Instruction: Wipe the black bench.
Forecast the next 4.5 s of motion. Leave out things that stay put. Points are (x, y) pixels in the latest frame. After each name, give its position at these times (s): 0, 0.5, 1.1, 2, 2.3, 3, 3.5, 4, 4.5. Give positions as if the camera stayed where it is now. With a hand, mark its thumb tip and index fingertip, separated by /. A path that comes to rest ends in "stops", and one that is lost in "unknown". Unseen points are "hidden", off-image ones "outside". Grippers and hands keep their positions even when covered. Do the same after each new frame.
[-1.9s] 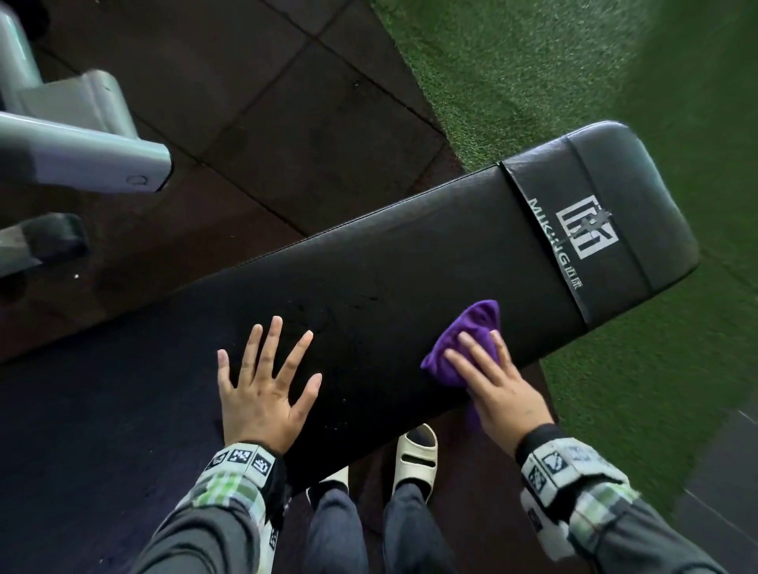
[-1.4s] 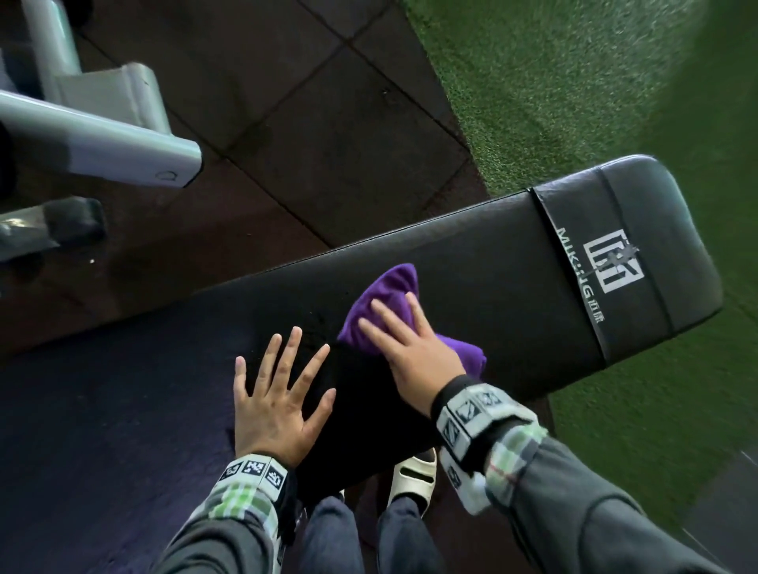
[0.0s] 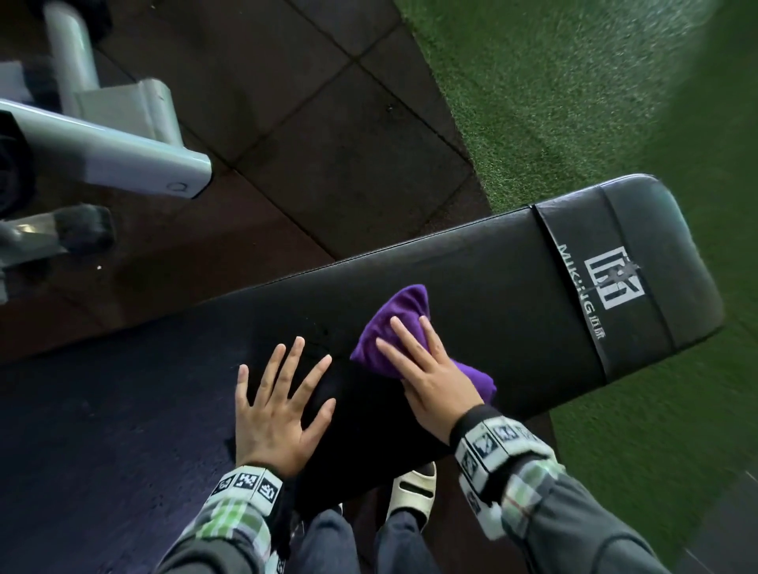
purple cloth: (400, 334) (474, 266) (431, 281) (395, 248) (344, 262) (401, 244) (443, 227) (488, 216) (532, 286)
left hand: (330, 401)/(325, 356) (297, 370)/(287, 330) (295, 375)/(287, 331) (294, 367)/(287, 332) (301, 354)/(285, 322) (302, 349)/(286, 320) (305, 349)/(286, 322) (305, 349)/(287, 323) (304, 360)/(285, 319)
right hand: (407, 381)/(380, 339) (462, 289)/(465, 258) (448, 325)/(415, 282) (384, 271)/(373, 238) (341, 273)/(325, 254) (398, 249)/(386, 238) (430, 237)/(422, 230) (468, 225)/(470, 212) (517, 311)/(532, 275)

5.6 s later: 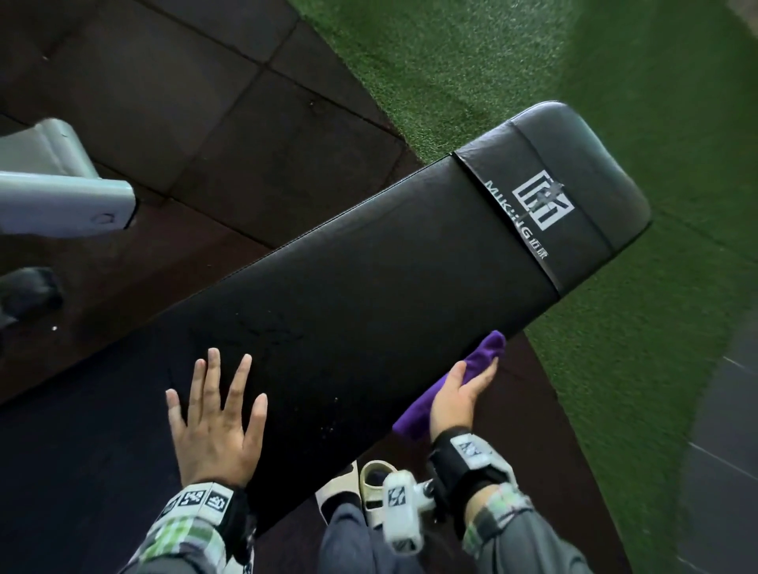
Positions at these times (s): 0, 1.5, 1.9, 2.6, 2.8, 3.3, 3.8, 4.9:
purple cloth: (450, 383) (300, 391) (362, 352) (345, 355) (293, 385) (347, 340) (259, 398) (231, 365)
left hand: (262, 397)/(246, 357) (196, 477)/(188, 434) (197, 477)/(188, 434) (200, 479)/(186, 434) (196, 477)/(186, 434) (146, 481)/(127, 441) stops
right hand: (463, 362)/(496, 357) (304, 439)/(273, 411) (359, 388)/(346, 356) (341, 389)/(327, 356) (288, 427)/(267, 400) (334, 370)/(328, 332) (294, 441)/(247, 422) (244, 411)/(207, 382)

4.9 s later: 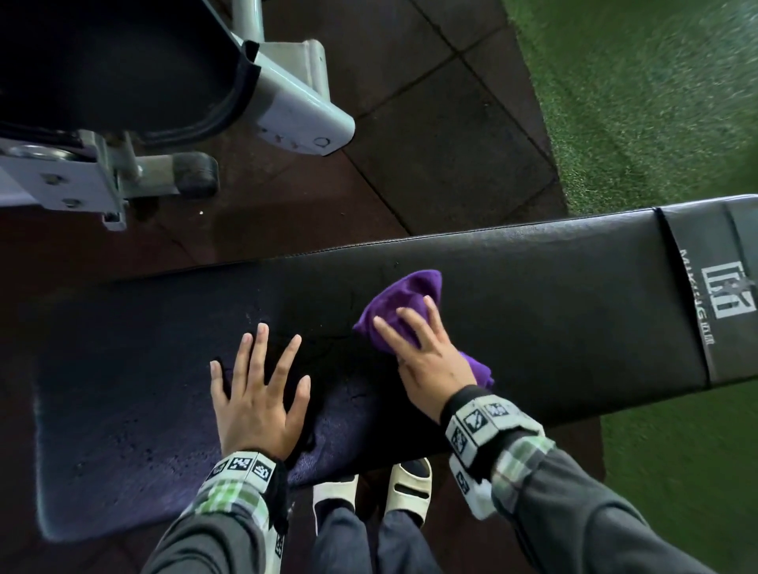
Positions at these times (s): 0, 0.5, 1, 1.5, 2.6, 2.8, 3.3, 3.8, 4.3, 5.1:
purple cloth: (407, 315) (491, 262) (388, 308) (375, 274) (395, 256) (344, 249) (475, 244) (397, 250) (408, 238) (409, 360)
left hand: (302, 380)/(292, 339) (305, 383)/(295, 340) (303, 382)/(295, 340) (304, 383)/(296, 339) (304, 384)/(297, 340) (305, 385)/(297, 341) (303, 375)/(298, 348) (303, 375)/(298, 346) (305, 376)/(298, 344) (263, 408)/(260, 366)
right hand: (405, 360)/(381, 321) (483, 292)/(477, 249) (419, 356)/(370, 328) (391, 316)/(355, 285) (387, 283)/(372, 241) (334, 266)/(322, 245) (474, 232)/(460, 227) (385, 241)/(379, 231) (385, 246)/(384, 241) (403, 399)/(395, 362)

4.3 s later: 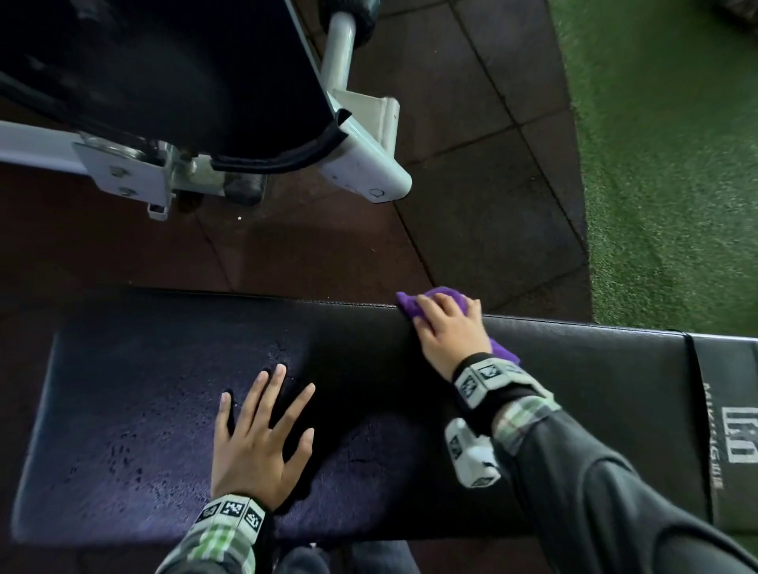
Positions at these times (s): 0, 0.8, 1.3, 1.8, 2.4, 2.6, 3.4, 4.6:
purple cloth: (441, 310) (416, 436) (371, 413) (383, 460) (364, 484) (365, 423) (373, 365) (338, 398)
left hand: (310, 428)/(309, 390) (260, 450)/(268, 405) (211, 476)/(217, 428) (210, 477)/(215, 426) (211, 476)/(215, 427) (211, 476)/(216, 426) (173, 445)/(163, 398) (173, 444)/(164, 399)
right hand: (418, 315)/(416, 304) (400, 474)/(402, 435) (348, 442)/(352, 403) (378, 496)/(368, 458) (368, 523)/(340, 488) (351, 462)/(346, 420) (356, 394)/(357, 352) (347, 440)/(318, 405)

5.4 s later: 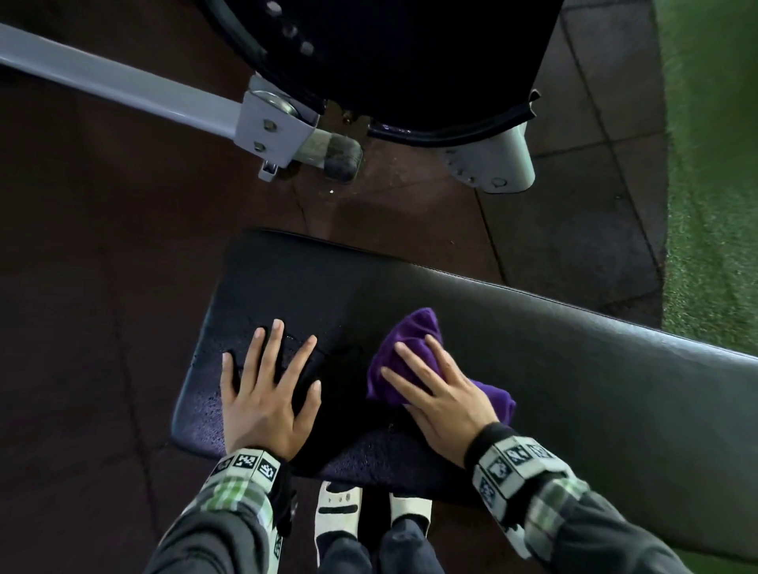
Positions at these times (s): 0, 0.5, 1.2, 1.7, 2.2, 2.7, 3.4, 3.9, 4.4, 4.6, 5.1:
purple cloth: (411, 362) (444, 290) (447, 291) (390, 285) (388, 291) (418, 302) (371, 287) (367, 319) (326, 316) (400, 334) (320, 362)
left hand: (313, 382)/(306, 339) (313, 383)/(308, 340) (316, 386)/(309, 342) (286, 377)/(280, 335) (261, 370)/(241, 331) (262, 373)/(240, 332) (259, 371)/(233, 332) (259, 370)/(234, 331) (255, 372)/(231, 331) (235, 380)/(219, 343) (232, 391)/(217, 355)
right hand: (407, 402)/(385, 367) (436, 299)/(434, 267) (438, 302)/(438, 268) (376, 267)/(378, 234) (361, 252)/(368, 237) (402, 278)/(402, 248) (382, 316)/(350, 285) (392, 351)/(342, 333) (341, 352)/(305, 328) (413, 371)/(374, 345) (340, 399)/(300, 381)

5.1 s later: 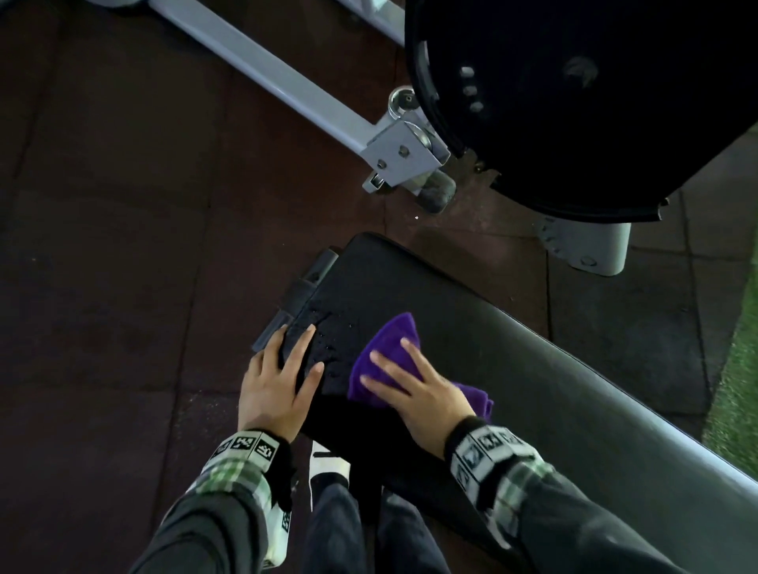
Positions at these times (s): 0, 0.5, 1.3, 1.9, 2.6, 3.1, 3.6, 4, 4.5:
purple cloth: (394, 367) (411, 337) (366, 423) (378, 417) (367, 407) (383, 434) (318, 383) (359, 407) (332, 413)
left hand: (319, 365)/(311, 330) (320, 365)/(311, 330) (307, 371)/(301, 331) (309, 368)/(300, 331) (311, 410)/(293, 379) (435, 450)/(391, 403) (331, 368)/(290, 337) (398, 400)/(367, 359) (360, 407)/(317, 378)
right hand: (403, 406)/(371, 377) (407, 367)/(387, 333) (372, 470)/(337, 444) (388, 462)/(348, 434) (375, 453)/(339, 414) (463, 396)/(451, 356) (462, 398)/(451, 355) (462, 398)/(451, 355) (450, 396)/(450, 354)

